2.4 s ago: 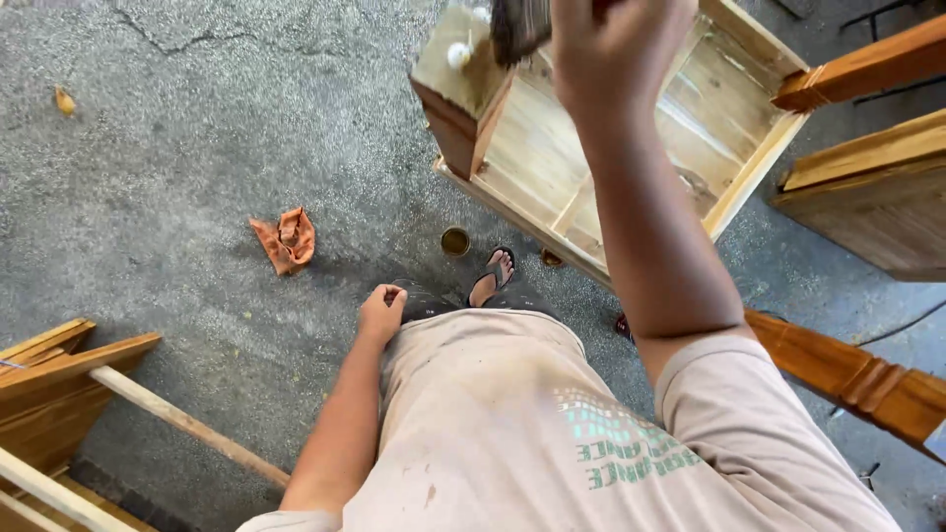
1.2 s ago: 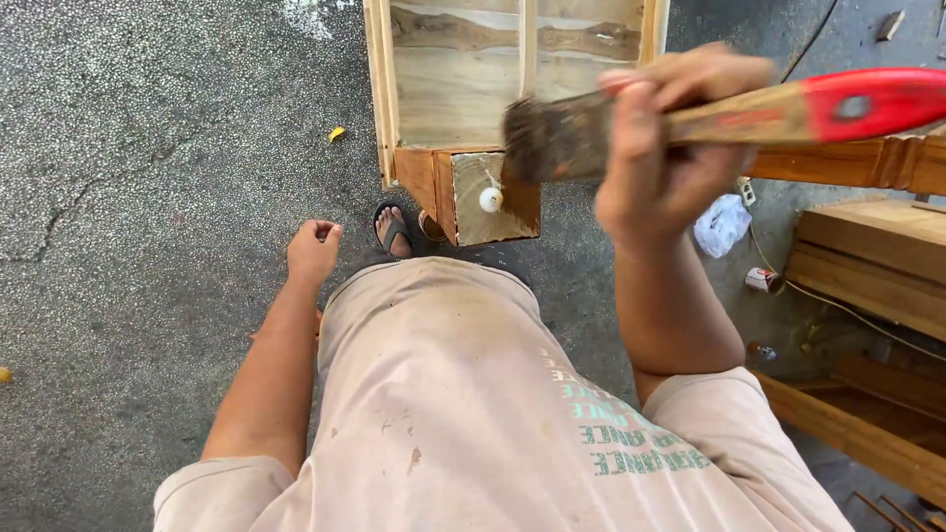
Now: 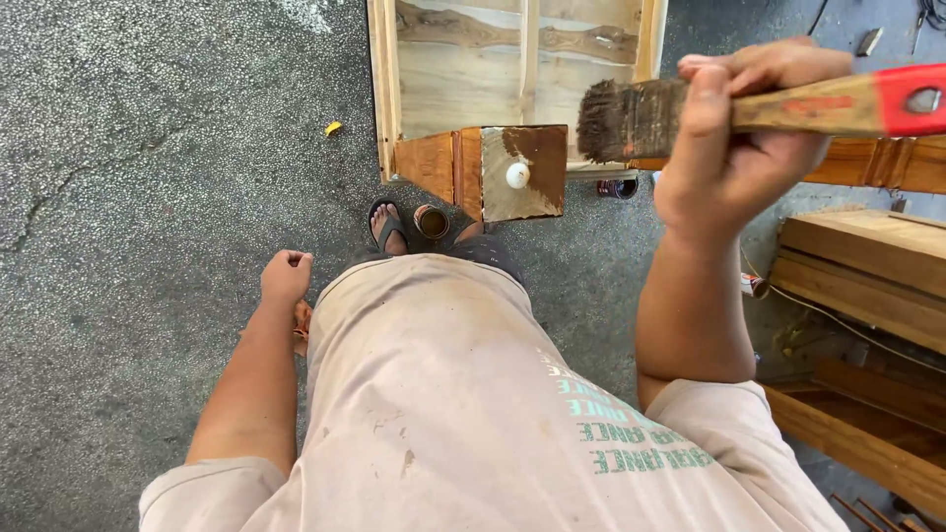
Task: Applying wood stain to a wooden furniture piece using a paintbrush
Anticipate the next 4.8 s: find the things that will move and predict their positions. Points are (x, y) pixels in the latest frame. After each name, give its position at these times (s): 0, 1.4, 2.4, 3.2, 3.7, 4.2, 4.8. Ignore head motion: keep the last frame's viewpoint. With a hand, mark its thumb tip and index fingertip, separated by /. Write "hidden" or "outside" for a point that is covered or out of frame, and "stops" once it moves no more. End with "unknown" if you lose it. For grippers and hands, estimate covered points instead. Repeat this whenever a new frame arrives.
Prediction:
red-tipped wooden paintbrush: (761, 112) (681, 49) (647, 279) (867, 283) (863, 273) (877, 271) outside
left hand: (306, 258)/(301, 262) (321, 272)/(317, 279) (374, 249)/(367, 252) (513, 275)/(500, 277) (597, 278)/(582, 278) (593, 223)/(580, 227) (612, 274)/(600, 277)
right hand: (711, 66)/(740, 78) (693, 22)/(715, 6) (624, 271)/(631, 281) (851, 273)/(852, 270) (864, 259)/(855, 257) (875, 257)/(871, 255) outside

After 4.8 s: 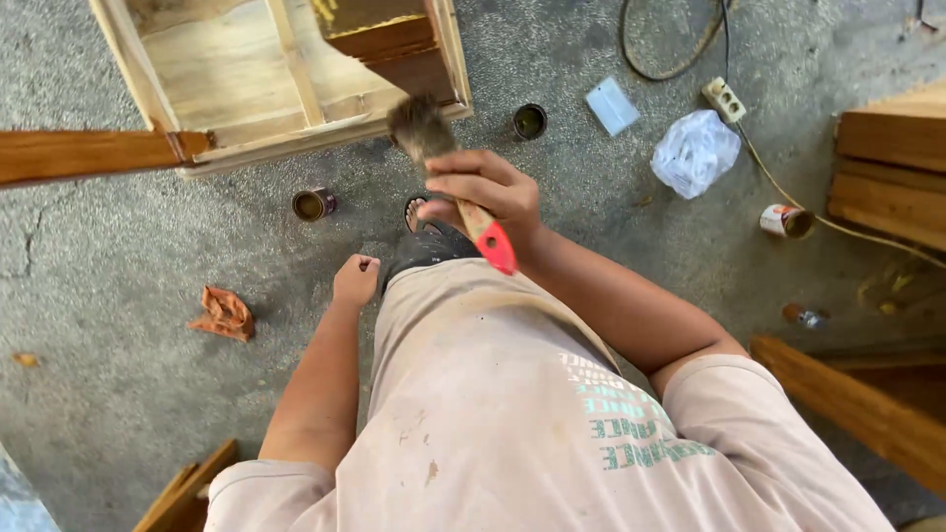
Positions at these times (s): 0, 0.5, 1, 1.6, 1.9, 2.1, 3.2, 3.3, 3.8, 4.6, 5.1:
red-tipped wooden paintbrush: (455, 185) (421, 167) (486, 157) outside outside (471, 25) (429, 261) (422, 267) (392, 286) (458, 256) (471, 240)
left hand: (376, 264)/(374, 267) (380, 279)/(377, 280) (375, 274)/(373, 276) (377, 277)/(373, 280) (392, 278)/(388, 280) (394, 278)/(391, 280) (361, 281)/(360, 282) (350, 277)/(349, 278) (310, 278)/(311, 280) (322, 274)/(323, 276) (311, 284)/(314, 287)
right hand: (422, 210)/(426, 191) (396, 189)/(389, 175) (457, 172)/(456, 158) (554, 0)/outside outside unknown

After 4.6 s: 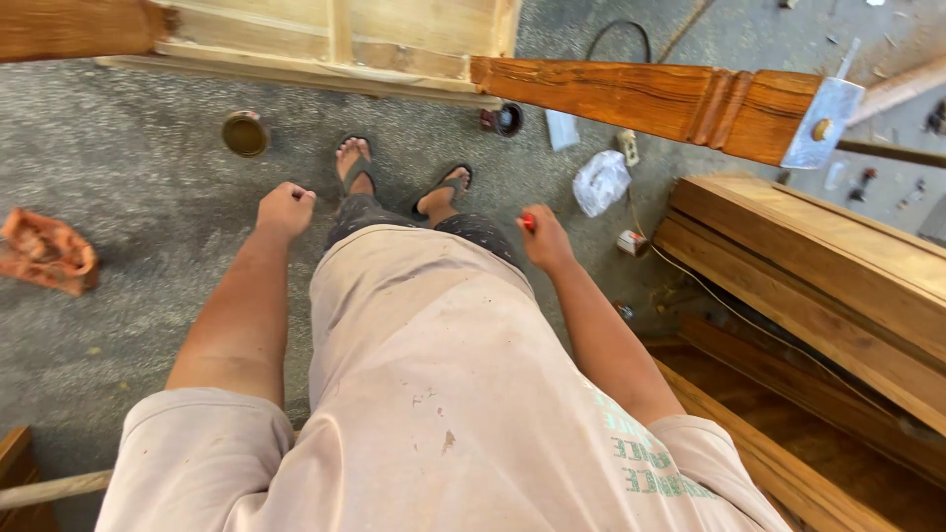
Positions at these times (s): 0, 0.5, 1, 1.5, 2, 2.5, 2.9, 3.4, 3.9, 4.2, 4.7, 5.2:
red-tipped wooden paintbrush: (526, 222) (522, 210) (512, 219) (557, 222) (586, 213) (559, 165) (536, 117) (519, 107) (521, 104) (521, 103) (523, 111) (525, 111)
left hand: (309, 196)/(304, 199) (294, 203)/(291, 208) (290, 199)/(280, 207) (351, 172)/(343, 180) (441, 219)/(421, 221) (437, 184)/(426, 178) (428, 162)/(419, 162) (424, 155)/(418, 154) (426, 153)/(420, 154) stops
right hand: (518, 222)/(525, 219) (501, 201)/(510, 220) (502, 207)/(507, 228) (548, 216)/(558, 223) (576, 203)/(580, 212) (554, 153)/(554, 156) (533, 114)/(536, 115) (523, 101)/(526, 108) (520, 100)/(527, 103) (533, 95)/(537, 102) (525, 105)/(529, 110) unknown

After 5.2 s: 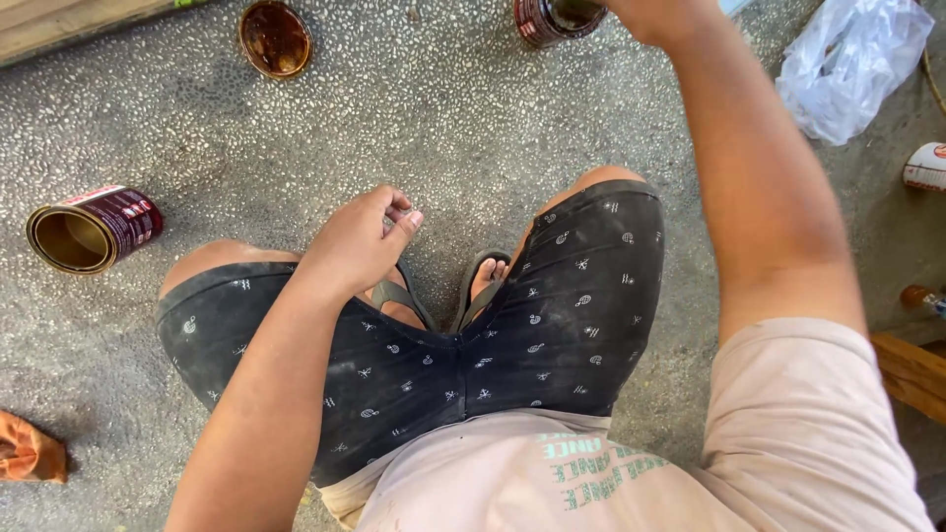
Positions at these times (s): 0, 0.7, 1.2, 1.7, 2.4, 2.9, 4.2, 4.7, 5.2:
red-tipped wooden paintbrush: (605, 2) outside (645, 9) (570, 25) (594, 8) (600, 4) (608, 30) (497, 41) outside
left hand: (410, 220)/(402, 212) (404, 218)/(396, 209) (402, 215)/(391, 211) (349, 244)/(328, 207) outside outside outside/(108, 109) outside outside

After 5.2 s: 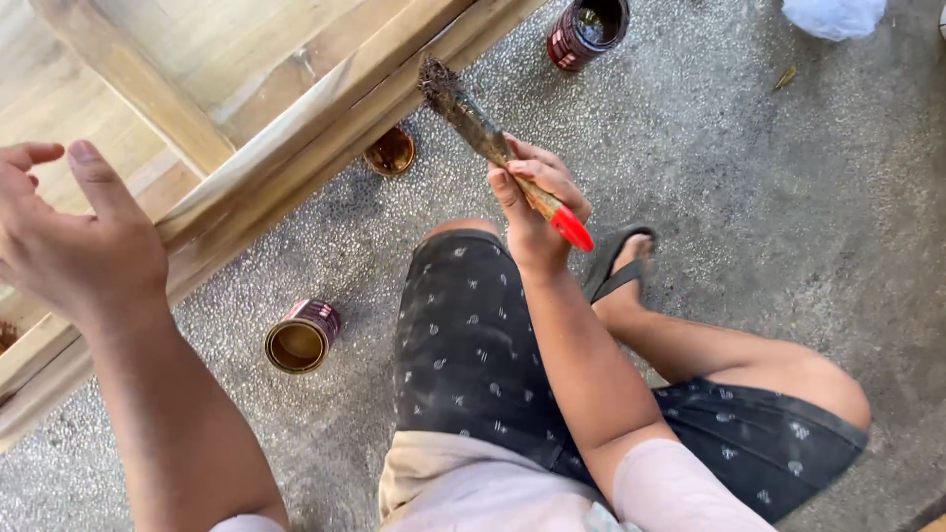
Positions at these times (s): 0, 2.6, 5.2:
red-tipped wooden paintbrush: (503, 155) (449, 177) (328, 295)
left hand: (70, 144)/(56, 155) (83, 167)/(72, 179) (34, 318)/(53, 297)
right hand: (492, 180)/(509, 168) (436, 186)/(448, 174) (330, 308)/(312, 322)

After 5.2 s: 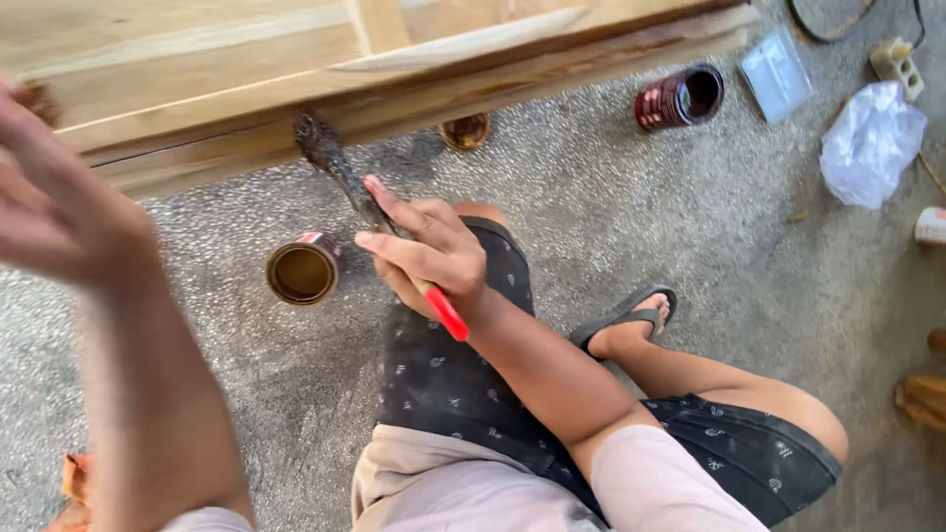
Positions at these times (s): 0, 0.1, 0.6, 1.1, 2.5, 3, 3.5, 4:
red-tipped wooden paintbrush: (381, 225) (386, 230) (361, 275) (296, 201) (438, 170) (355, 209) (239, 245) (171, 275)
left hand: (1, 109)/(33, 92) (217, 222)/(145, 214) (374, 310)/(369, 237) (318, 178)/(311, 186) (458, 188)/(464, 174) (354, 273)/(391, 200) (255, 227)/(273, 238) (179, 246)/(195, 250)
right hand: (375, 239)/(358, 247) (376, 239)/(376, 231) (348, 298)/(333, 282) (442, 360)/(439, 326) (452, 356)/(451, 355) (454, 373)/(450, 364) stops

